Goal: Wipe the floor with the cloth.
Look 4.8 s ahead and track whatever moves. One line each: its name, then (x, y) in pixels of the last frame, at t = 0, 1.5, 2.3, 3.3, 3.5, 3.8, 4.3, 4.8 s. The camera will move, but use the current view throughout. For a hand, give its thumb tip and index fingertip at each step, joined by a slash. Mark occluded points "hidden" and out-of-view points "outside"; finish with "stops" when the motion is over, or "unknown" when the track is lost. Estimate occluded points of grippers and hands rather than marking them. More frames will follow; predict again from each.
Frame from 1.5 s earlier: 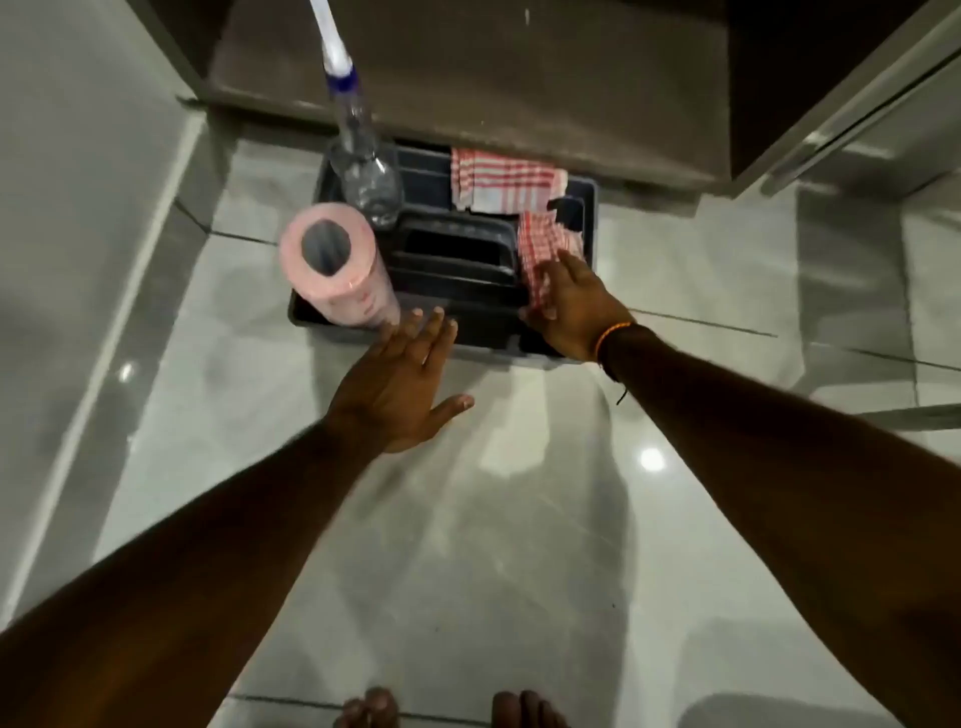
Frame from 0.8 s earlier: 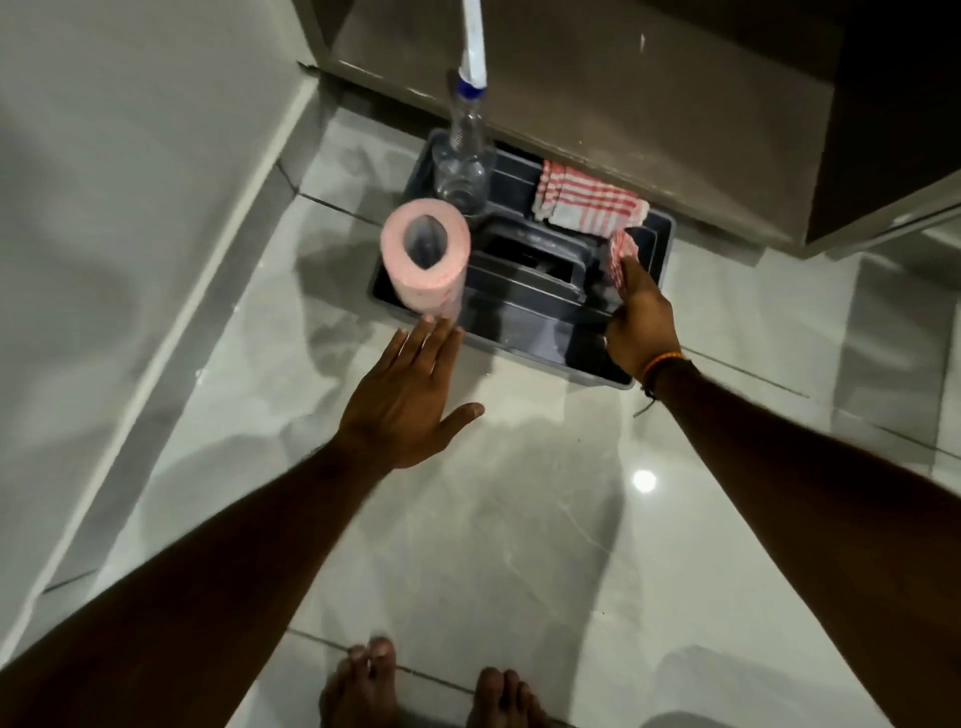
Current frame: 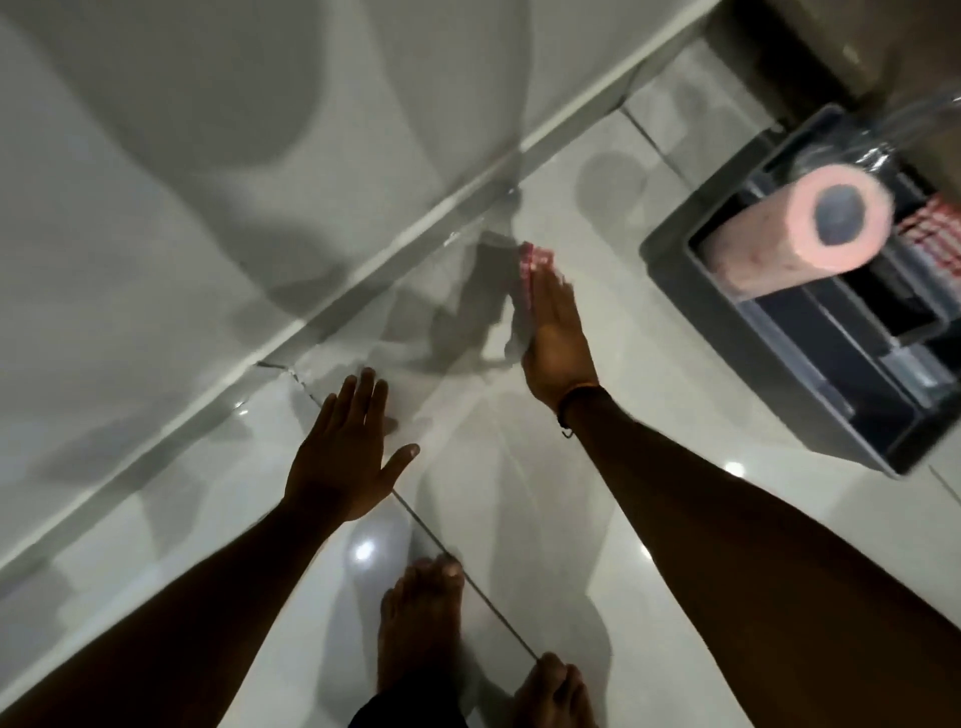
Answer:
red and white checked cloth: (535, 267) (446, 256) (607, 134) (373, 318) (347, 334) (405, 298) (548, 180) (523, 215)
left hand: (415, 442)/(376, 380) (413, 441)/(374, 381) (402, 453)/(365, 398) (392, 461)/(359, 411) (389, 462)/(356, 411) (391, 466)/(355, 410) stops
right hand: (543, 337)/(536, 265) (425, 306)/(428, 258) (584, 156)/(601, 119) (356, 372)/(352, 321) (344, 382)/(329, 339) (361, 346)/(376, 299) (513, 205)/(537, 175) (502, 250)/(511, 209)

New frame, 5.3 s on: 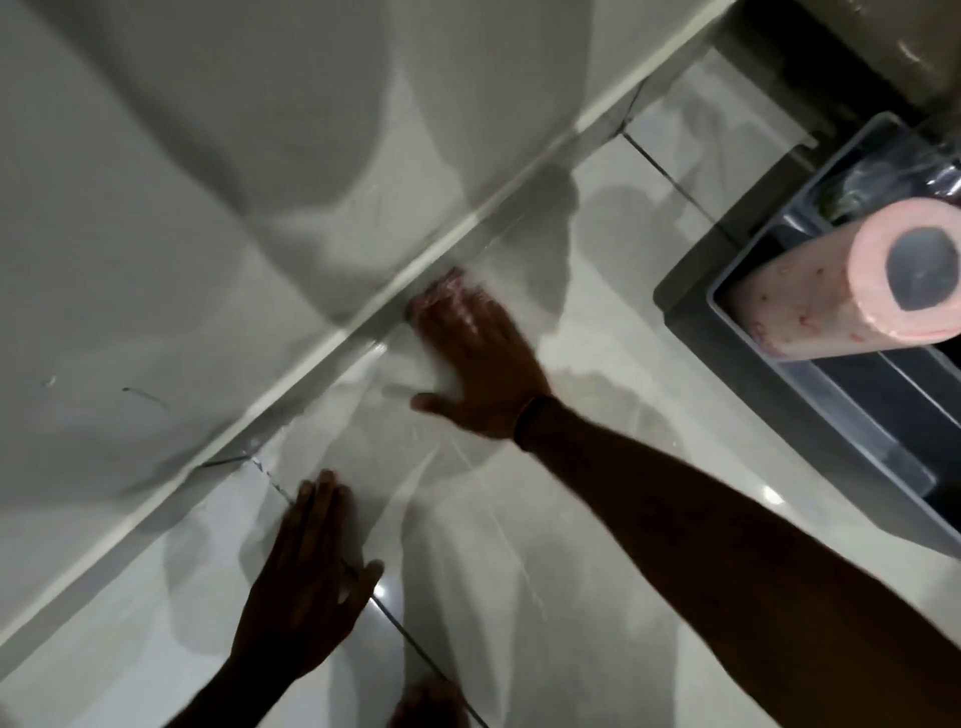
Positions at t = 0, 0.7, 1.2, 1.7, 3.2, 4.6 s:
red and white checked cloth: (449, 303) (473, 286) (603, 168) (575, 197) (444, 309) (445, 306)
right hand: (407, 392)/(426, 306) (433, 382)/(451, 289) (507, 231)/(583, 169) (512, 267)/(549, 188) (410, 388)/(418, 316) (398, 414)/(419, 313)

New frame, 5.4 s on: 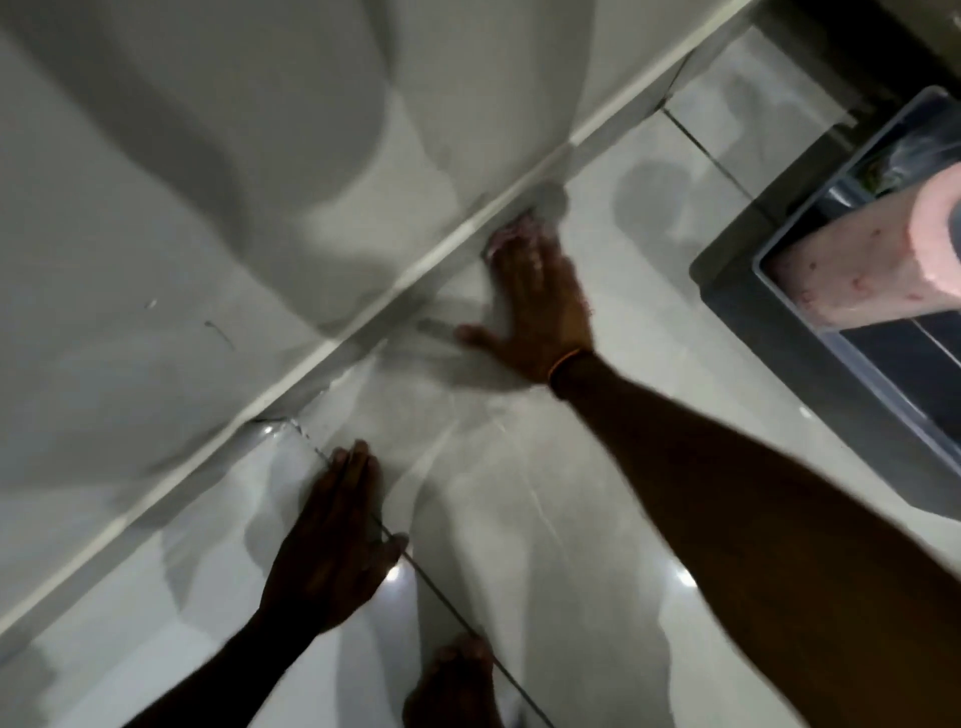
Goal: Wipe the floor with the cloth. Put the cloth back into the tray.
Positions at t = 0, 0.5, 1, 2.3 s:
red and white checked cloth: (520, 246) (370, 377) (559, 213) outside
left hand: (403, 530)/(364, 459) (397, 540)/(354, 474) (398, 539)/(358, 479) (947, 539)/outside
right hand: (453, 327)/(500, 250) (336, 454)/(346, 382) (508, 275)/(536, 216) outside

